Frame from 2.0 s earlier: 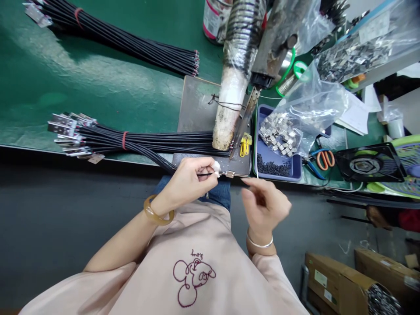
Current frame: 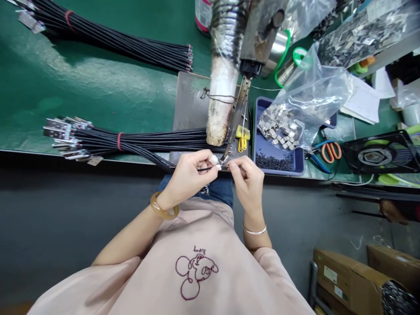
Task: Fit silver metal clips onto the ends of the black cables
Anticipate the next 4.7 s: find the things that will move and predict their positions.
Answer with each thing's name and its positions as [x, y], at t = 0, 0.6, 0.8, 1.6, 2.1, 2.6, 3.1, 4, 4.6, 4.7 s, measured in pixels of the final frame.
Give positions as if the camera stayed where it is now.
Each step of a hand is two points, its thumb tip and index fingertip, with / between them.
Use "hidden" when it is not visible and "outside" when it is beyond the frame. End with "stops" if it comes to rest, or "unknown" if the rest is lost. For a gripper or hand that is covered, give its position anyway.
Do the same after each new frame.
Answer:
left hand: [219, 168]/[216, 171] [219, 171]/[214, 176] [217, 168]/[216, 173] [221, 162]/[220, 165] [220, 162]/[220, 167] [217, 161]/[223, 166] [218, 163]/[221, 169] [204, 155]/[209, 153] [206, 161]/[209, 162] [210, 164]/[214, 166]
right hand: [231, 163]/[227, 169] [227, 163]/[226, 168] [227, 168]/[226, 166] [237, 166]/[235, 164] [243, 172]/[243, 167] [230, 165]/[231, 167] [230, 166]/[230, 170] [277, 146]/[279, 150] [274, 151]/[276, 155] [271, 150]/[272, 154]

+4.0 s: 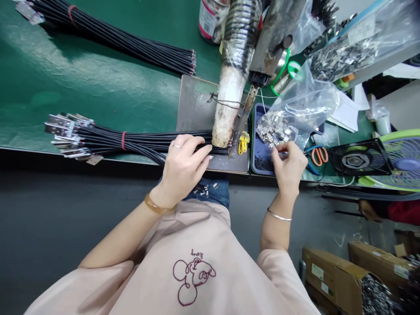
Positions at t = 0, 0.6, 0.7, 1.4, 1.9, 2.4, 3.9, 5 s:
left hand: [208, 156]/[213, 154] [211, 162]/[213, 163] [215, 165]/[218, 166] [224, 165]/[226, 168] [224, 166]/[223, 170] [221, 170]/[221, 174] [224, 162]/[224, 167] [224, 162]/[225, 165]
right hand: [274, 149]/[276, 153] [271, 154]/[273, 158] [268, 153]/[269, 157] [238, 170]/[237, 172] [231, 170]/[228, 170] [238, 171]/[235, 171] [231, 171]/[231, 175] [234, 169]/[234, 174]

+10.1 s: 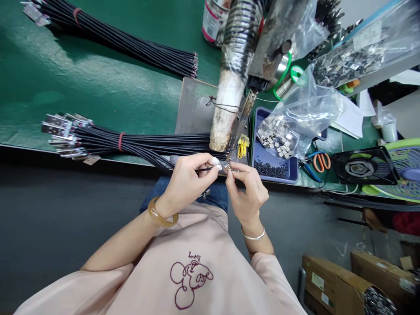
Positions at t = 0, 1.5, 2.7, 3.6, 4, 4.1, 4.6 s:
silver metal clip: [228, 167] [235, 172] [232, 181] [227, 172] [226, 173] [226, 173] [228, 170]
left hand: [217, 167]/[217, 173] [221, 173]/[222, 176] [219, 178]/[220, 185] [217, 174]/[215, 180] [217, 175]/[215, 181] [217, 175]/[216, 181] [221, 176]/[224, 177]
right hand: [229, 174]/[228, 177] [235, 174]/[238, 176] [259, 156]/[260, 157] [231, 171]/[231, 171] [230, 173]/[229, 172] [229, 173]/[228, 172] [251, 177]/[250, 169]

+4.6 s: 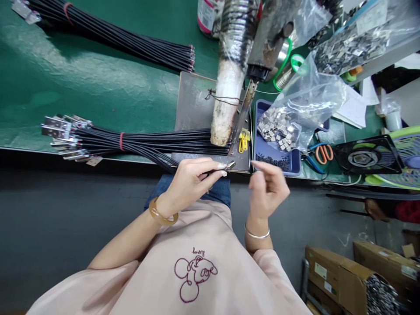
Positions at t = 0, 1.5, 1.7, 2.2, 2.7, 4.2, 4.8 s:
left hand: [224, 171]/[226, 171] [220, 164]/[223, 167] [220, 164]/[224, 167] [220, 163]/[223, 166] [221, 164]/[224, 169] [213, 157]/[213, 161] [217, 160]/[223, 161]
right hand: [254, 170]/[252, 162] [232, 165]/[232, 169] [232, 165]/[232, 168] [231, 164]/[231, 169] [234, 166]/[234, 172] [272, 149]/[275, 152] [256, 164]/[258, 168]

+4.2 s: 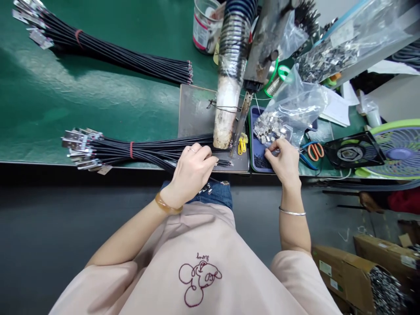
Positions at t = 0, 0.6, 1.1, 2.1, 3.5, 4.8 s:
silver metal clip: hidden [252, 159] [250, 158] [229, 169] [232, 161] [232, 162]
left hand: [216, 160]/[216, 164] [220, 162]/[225, 163] [222, 165]/[221, 169] [226, 173]/[223, 182] [227, 163]/[228, 166] [227, 164]/[230, 167]
right hand: [268, 150]/[272, 153] [256, 163]/[257, 167] [252, 164]/[252, 165] [232, 174]/[230, 172] [235, 170]/[235, 172] [235, 167]/[234, 171]

